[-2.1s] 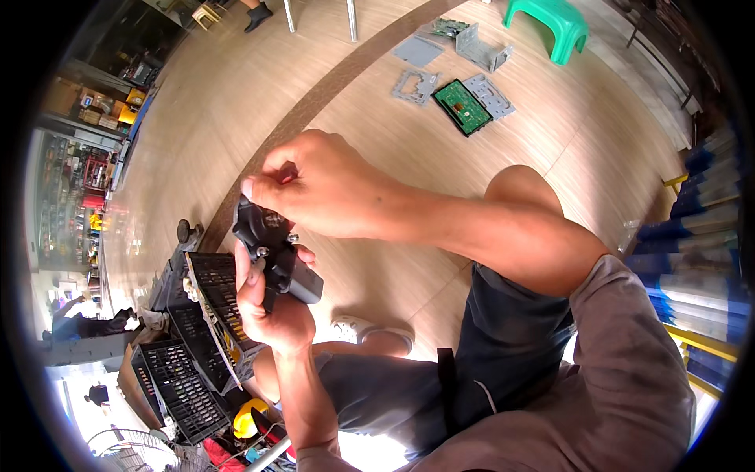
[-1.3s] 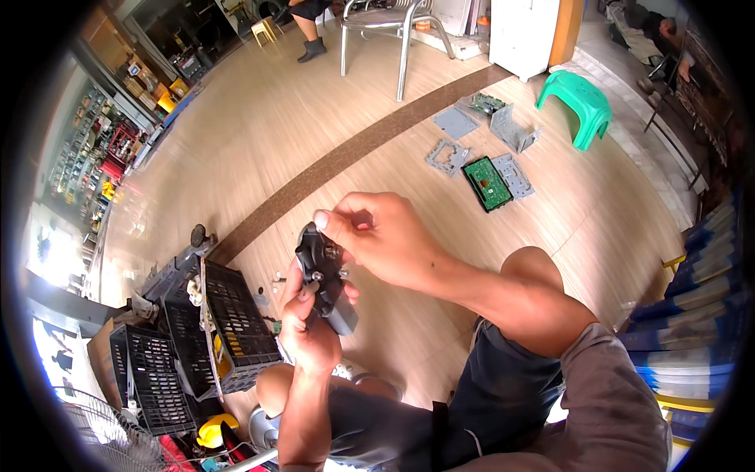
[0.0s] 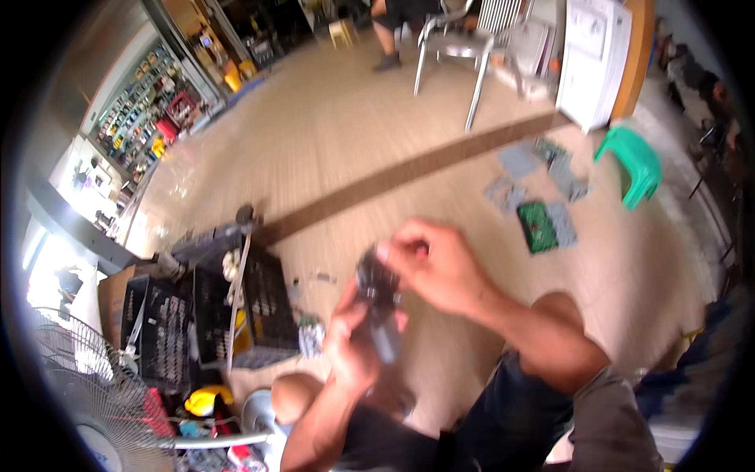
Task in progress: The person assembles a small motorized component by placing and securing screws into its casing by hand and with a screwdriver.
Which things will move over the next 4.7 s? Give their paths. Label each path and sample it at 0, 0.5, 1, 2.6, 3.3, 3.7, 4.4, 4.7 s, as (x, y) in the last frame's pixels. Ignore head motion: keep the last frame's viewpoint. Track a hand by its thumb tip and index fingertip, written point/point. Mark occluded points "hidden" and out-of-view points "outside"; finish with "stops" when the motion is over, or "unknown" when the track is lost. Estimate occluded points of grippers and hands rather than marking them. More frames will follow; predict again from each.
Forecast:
black and silver gear motor: (379, 302) (345, 334) (316, 349) (341, 333) (344, 333) (343, 332) (339, 337) (337, 338)
red-handled screwdriver: (420, 250) (372, 271) (346, 282) (381, 282) (386, 275) (383, 278) stops
left hand: (350, 306)/(375, 276) (325, 333)/(345, 301) (299, 342)/(313, 314) (327, 326)/(345, 298) (333, 325)/(347, 297) (331, 325)/(345, 298) (327, 328)/(344, 305) (323, 332)/(341, 306)
right hand: (383, 250)/(393, 258) (338, 276)/(340, 274) (312, 288)/(327, 297) (348, 281)/(352, 279) (350, 277)/(357, 275) (347, 276)/(356, 275) (348, 286)/(351, 281) (344, 282)/(353, 282)

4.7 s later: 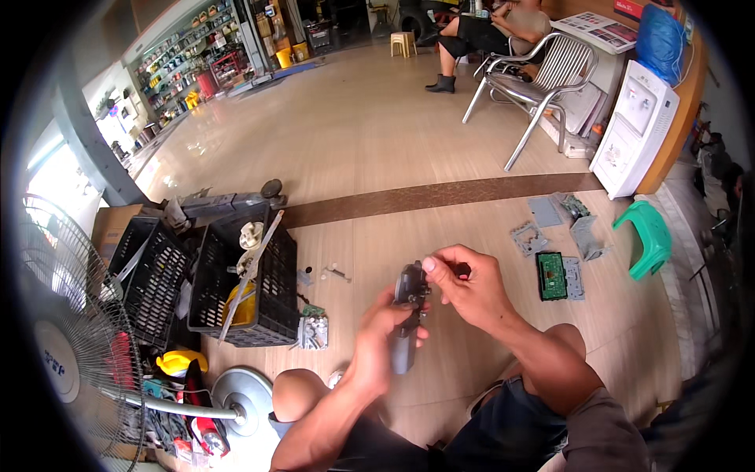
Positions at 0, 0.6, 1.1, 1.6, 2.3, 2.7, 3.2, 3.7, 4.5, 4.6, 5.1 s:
black and silver gear motor: (408, 315) (406, 312) (408, 315) (409, 314) (411, 313) (411, 314) (412, 312) (408, 313) (405, 308) (406, 307) (392, 311)
red-handled screwdriver: (461, 270) (460, 275) (459, 274) (459, 272) (459, 271) (457, 268) (461, 267) (460, 268) (461, 263) (457, 259) (442, 254)
small silver screw: (419, 263) (421, 263) (421, 264) (422, 263) (421, 262) (424, 265) (424, 262) (421, 263) (417, 258) (418, 254) (402, 252)
left hand: (402, 306)/(415, 286) (399, 305)/(413, 284) (400, 304)/(416, 286) (400, 303)/(416, 287) (403, 303)/(418, 284) (407, 305)/(419, 289) (409, 303)/(420, 287) (406, 304)/(418, 288) (403, 300)/(413, 281) (404, 298)/(415, 277) (388, 296)/(401, 276)
right hand: (429, 263)/(432, 267) (430, 267)/(430, 260) (428, 265)/(430, 265) (430, 265)/(431, 263) (430, 262)/(434, 257) (431, 262)/(433, 261) (432, 264)/(432, 270) (429, 265)/(429, 272) (427, 260)/(427, 266) (424, 253)/(427, 264) (404, 254)/(408, 251)

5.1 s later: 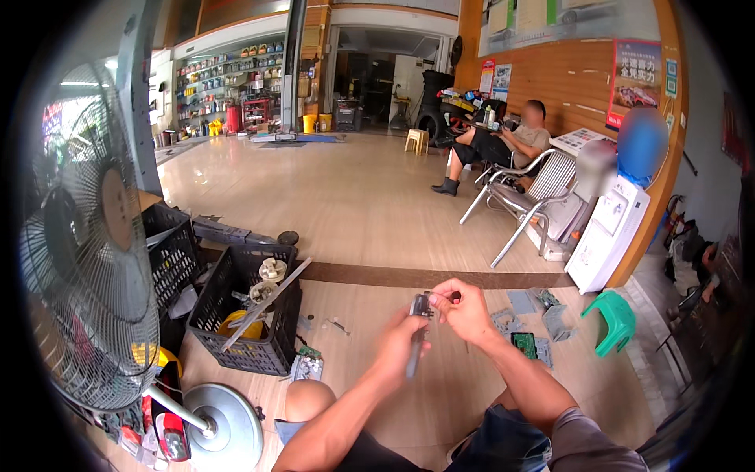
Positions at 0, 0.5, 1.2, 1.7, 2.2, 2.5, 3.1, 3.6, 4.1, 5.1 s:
black and silver gear motor: (418, 333) (426, 322) (407, 324) (411, 304) (414, 306) (413, 307) (404, 304) (418, 307) (406, 309) (425, 312)
red-handled screwdriver: (455, 297) (468, 332) (452, 324) (440, 319) (447, 322) (446, 318) (448, 315) (463, 318) (455, 320) (485, 319)
left hand: (420, 317)/(424, 311) (425, 298)/(437, 299) (407, 296)/(418, 302) (404, 274)/(418, 282) (407, 278)/(422, 284) (407, 279)/(421, 284) (397, 276)/(411, 281) (416, 280)/(429, 284) (401, 281)/(417, 284) (426, 284)/(436, 295)
right hand: (429, 295)/(432, 294) (439, 273)/(440, 280) (418, 278)/(419, 287) (413, 261)/(415, 269) (418, 262)/(422, 278) (416, 263)/(419, 276) (407, 259)/(410, 266) (422, 264)/(427, 274) (412, 267)/(418, 276) (440, 271)/(442, 278)

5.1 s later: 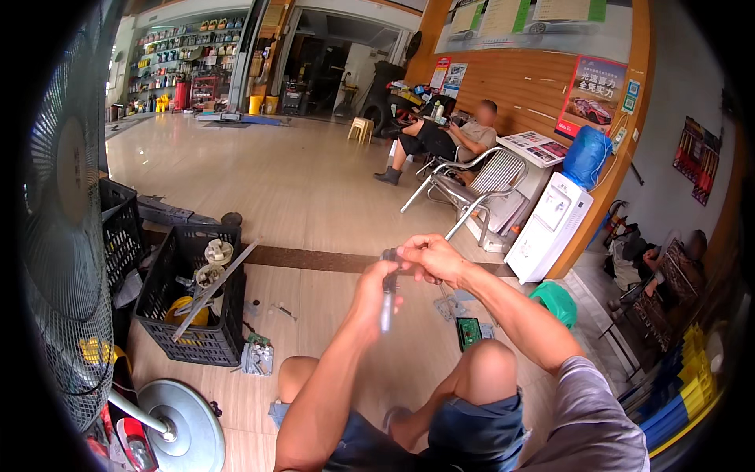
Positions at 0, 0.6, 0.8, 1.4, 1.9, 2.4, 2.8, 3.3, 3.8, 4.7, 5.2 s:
black and silver gear motor: (388, 289) (381, 286) (380, 295) (387, 303) (387, 304) (395, 299) (398, 296) (400, 306) (390, 318) (390, 314) (393, 311)
red-handled screwdriver: (445, 296) (441, 287) (442, 295) (447, 302) (414, 279) (440, 314) (429, 276) (425, 283) (418, 291) (411, 301) (414, 298)
small silver screw: hidden hidden hidden hidden hidden hidden (409, 271) (405, 278) (396, 290) (401, 281) (404, 280)
left hand: (390, 261)/(398, 273) (381, 256)/(389, 269) (380, 264)/(388, 276) (390, 278)/(397, 287) (392, 281)/(395, 294) (393, 275)/(401, 287) (392, 277)/(405, 285) (401, 293)/(403, 293) (391, 299)/(395, 305) (386, 292)/(400, 304) (387, 290)/(398, 302)
right hand: (400, 250)/(401, 257) (392, 247)/(395, 255) (390, 253)/(393, 261) (400, 267)/(403, 274) (401, 281)/(404, 280) (405, 275)/(404, 284) (416, 277)/(414, 274) (413, 280)/(413, 285) (404, 293)/(403, 293) (397, 299)/(399, 303) (401, 296)/(402, 298)

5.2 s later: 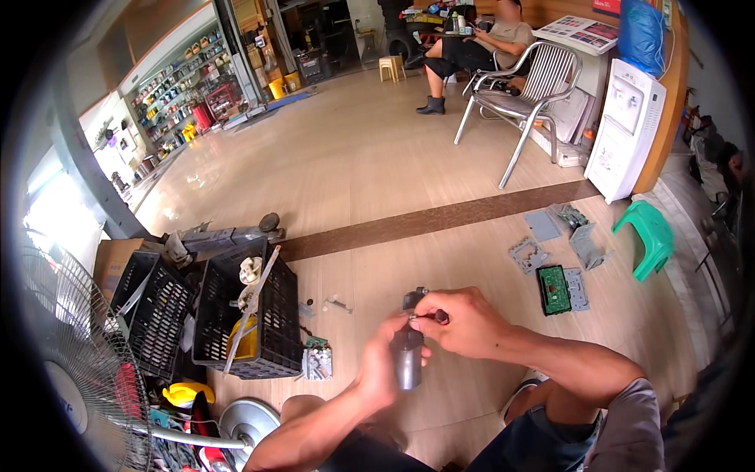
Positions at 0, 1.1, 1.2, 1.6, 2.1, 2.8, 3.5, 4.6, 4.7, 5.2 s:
black and silver gear motor: (410, 339) (449, 335) (441, 339) (442, 339) (421, 342) (422, 339) (423, 334) (430, 336) stops
red-handled screwdriver: (440, 316) (486, 298) (477, 300) (480, 301) (455, 313) (452, 313) (454, 301) (466, 308) (466, 309) (458, 314)
left hand: (398, 313)/(420, 321) (445, 301)/(469, 308) (435, 304)/(459, 312) (436, 307)/(460, 314) (409, 312)/(433, 320) (411, 314)/(431, 320) (411, 304)/(438, 312) (420, 308)/(447, 316) (420, 309)/(447, 315) (421, 313)/(446, 321)
right hand: (417, 319)/(424, 316) (457, 303)/(460, 306) (447, 306)/(453, 308) (448, 307)/(458, 313) (425, 320)/(427, 313) (430, 317)/(435, 315) (426, 305)/(422, 306) (433, 314)/(436, 304) (434, 315)/(436, 305) (433, 314)/(443, 315)

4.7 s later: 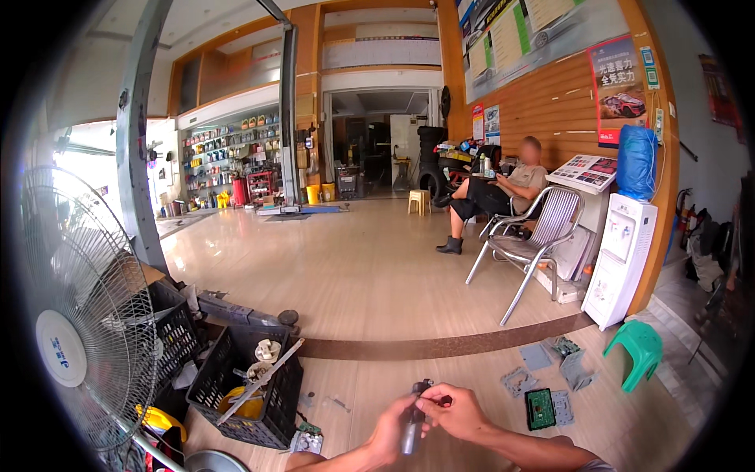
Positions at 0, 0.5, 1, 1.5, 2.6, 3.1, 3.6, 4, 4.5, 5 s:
red-handled screwdriver: (445, 401) (438, 405) (440, 404) (435, 410) (455, 396) (457, 394) (467, 389) (480, 379) (476, 385) (473, 387)
small silver screw: hidden hidden hidden hidden (426, 393) (424, 394) (423, 394) (420, 391) (439, 402) (438, 399)
left hand: (409, 395)/(429, 404) (409, 399)/(428, 409) (408, 401)/(424, 412) (400, 398)/(422, 409) (400, 376)/(432, 390) (400, 378)/(432, 390) (402, 383)/(434, 393) (403, 390)/(436, 388) (422, 431)/(424, 384) (430, 435)/(423, 381)
right hand: (419, 402)/(421, 397) (418, 402)/(426, 406) (419, 406)/(425, 405) (413, 406)/(416, 409) (430, 398)/(428, 393) (430, 390)/(431, 402) (444, 390)/(445, 393) (472, 384)/(468, 369) (456, 382)/(456, 386) (446, 384)/(444, 391)

